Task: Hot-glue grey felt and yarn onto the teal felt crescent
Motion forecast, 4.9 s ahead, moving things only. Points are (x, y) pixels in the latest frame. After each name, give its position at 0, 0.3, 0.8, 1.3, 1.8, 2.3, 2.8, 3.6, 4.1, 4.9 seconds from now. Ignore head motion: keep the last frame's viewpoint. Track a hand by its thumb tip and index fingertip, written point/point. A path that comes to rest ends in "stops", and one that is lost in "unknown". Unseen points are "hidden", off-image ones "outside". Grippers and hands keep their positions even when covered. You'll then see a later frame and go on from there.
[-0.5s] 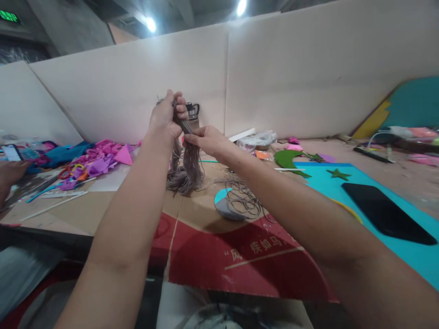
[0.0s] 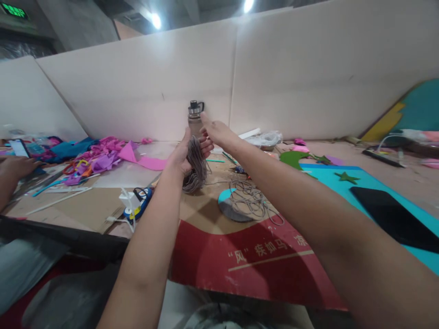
grey yarn skein: (195, 164) (189, 167) (184, 168) (162, 149) (182, 151) (193, 141) (187, 170) (185, 174) (185, 171) (186, 160)
loose grey yarn strand: (250, 200) (250, 200) (255, 198) (252, 199) (245, 200) (245, 200) (245, 200) (239, 198) (240, 202) (240, 202)
left hand: (186, 126)/(204, 134) (184, 130)/(191, 130) (164, 130)/(165, 127) (114, 57)/(107, 43) (173, 78)/(172, 64) (174, 131)/(207, 139) (170, 132)/(180, 136) (156, 154)/(157, 145) (159, 134)/(169, 135) (195, 141)/(200, 157)
right hand: (195, 114)/(199, 134) (197, 139)/(196, 152) (262, 124)/(255, 131) (277, 132)/(272, 138) (180, 156)/(179, 156) (182, 90)/(182, 99) (193, 129)/(192, 146) (231, 150)/(231, 152) (205, 169)/(206, 156) (177, 128)/(184, 136)

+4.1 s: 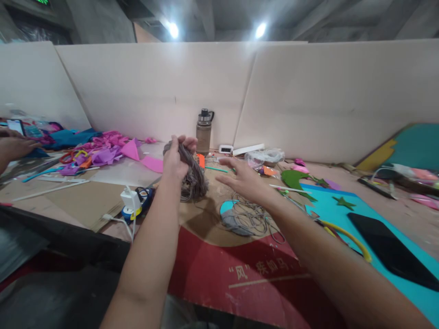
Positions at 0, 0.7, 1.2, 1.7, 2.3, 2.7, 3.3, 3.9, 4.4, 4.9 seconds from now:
grey yarn skein: (192, 175) (195, 165) (189, 173) (188, 177) (192, 174) (196, 159) (188, 169) (187, 169) (194, 143) (204, 163)
loose grey yarn strand: (254, 216) (254, 216) (243, 199) (252, 213) (243, 218) (243, 218) (243, 218) (261, 214) (254, 213) (254, 213)
left hand: (172, 135)/(182, 138) (207, 147)/(210, 164) (166, 139)/(176, 149) (158, 154)/(162, 158) (168, 130)/(178, 144) (177, 140)/(200, 152) (174, 133)/(181, 143) (157, 143)/(158, 150) (162, 58)/(175, 66) unknown
right hand: (214, 177)/(216, 163) (190, 132)/(196, 140) (193, 201)/(194, 206) (303, 150)/(296, 160) (192, 187)/(199, 162) (193, 140)/(193, 146) (196, 172)/(194, 174) (259, 157)/(255, 164) (218, 169)/(225, 148) (203, 131)/(207, 140)

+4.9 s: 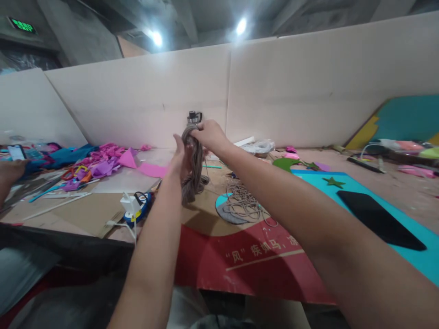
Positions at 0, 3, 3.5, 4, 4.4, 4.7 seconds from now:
grey yarn skein: (193, 163) (140, 154) (155, 159) (168, 167) (157, 169) (157, 169)
loose grey yarn strand: (243, 201) (235, 203) (238, 188) (251, 203) (248, 200) (242, 197)
right hand: (189, 134)/(194, 141) (177, 162)/(177, 163) (170, 196)/(170, 196) (210, 174)/(208, 170) (260, 208)/(241, 191) (250, 189)/(245, 191)

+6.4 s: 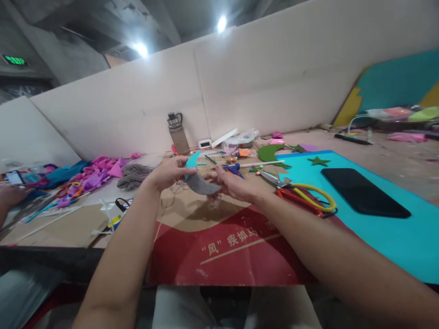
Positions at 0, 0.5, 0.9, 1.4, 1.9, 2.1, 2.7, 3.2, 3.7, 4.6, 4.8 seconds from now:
loose grey yarn strand: (180, 186) (183, 175) (177, 180) (169, 178) (170, 178) (169, 178) (168, 180) (181, 184) (193, 187) stops
teal and grey felt crescent: (196, 179) (167, 174) (159, 158) (209, 181) (212, 177) (212, 177) (210, 181) (185, 162) stops
blue hot glue gun: (232, 169) (232, 169) (232, 169) (232, 169) (232, 169) (232, 169) (232, 169) (232, 169) (230, 168) (237, 149) (240, 140)
left hand: (197, 171)/(199, 168) (169, 166)/(171, 165) (160, 150)/(160, 151) (212, 175)/(212, 172) (211, 171)/(210, 173) (212, 173)/(210, 174) (211, 175)/(212, 175) (186, 160)/(184, 159) (190, 159)/(186, 159) (187, 160)/(186, 160) (186, 160)/(184, 159)
right hand: (215, 163)/(200, 184) (212, 165)/(213, 181) (211, 183)/(217, 193) (213, 168)/(210, 170) (212, 173)/(217, 177) (213, 171)/(220, 179) (215, 169)/(219, 175) (216, 190)/(219, 197) (232, 177)/(238, 175) (236, 157)/(237, 159) (237, 153)/(240, 152)

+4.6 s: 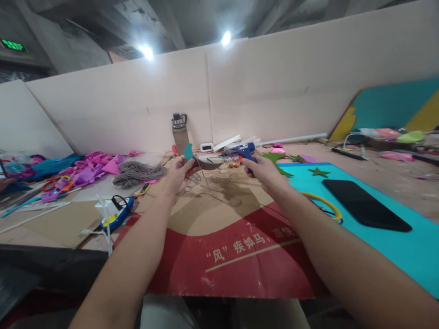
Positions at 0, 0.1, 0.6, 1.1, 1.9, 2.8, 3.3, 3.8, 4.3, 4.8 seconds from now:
blue hot glue gun: (244, 153) (249, 143) (241, 151) (233, 158) stops
right hand: (243, 160)/(243, 162) (245, 156)/(248, 156) (235, 161)/(234, 161) (228, 168)/(226, 165) (228, 168)/(226, 167) (228, 169)/(228, 167) (229, 168)/(231, 171) (230, 168)/(229, 164) (231, 170)/(230, 170) (229, 172)/(232, 175)

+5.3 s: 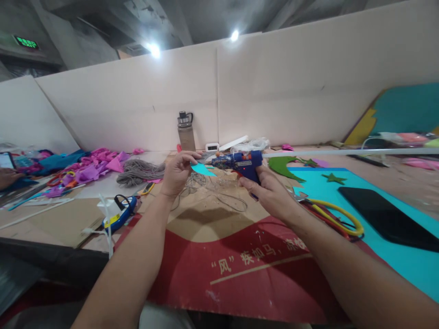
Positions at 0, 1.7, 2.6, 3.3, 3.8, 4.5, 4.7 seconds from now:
loose grey yarn strand: (204, 186) (204, 186) (217, 190) (231, 193) (236, 197) (232, 193) (232, 194)
teal and grey felt crescent: (200, 168) (191, 154) (206, 162) (214, 169) (218, 171) stops
blue hot glue gun: (246, 164) (245, 181) hidden (232, 180) (232, 180) hidden hidden
left hand: (201, 166)/(197, 165) (192, 156)/(187, 155) (206, 161)/(201, 160) (211, 167)/(211, 162) (216, 171)/(216, 158) (213, 174)/(221, 162) (213, 166)/(218, 163)
right hand: (241, 176)/(242, 177) (241, 178)/(247, 181) (215, 167)/(217, 172) (223, 162)/(222, 162) (220, 165)/(221, 169) (221, 169)/(223, 171) (222, 169)/(225, 172)

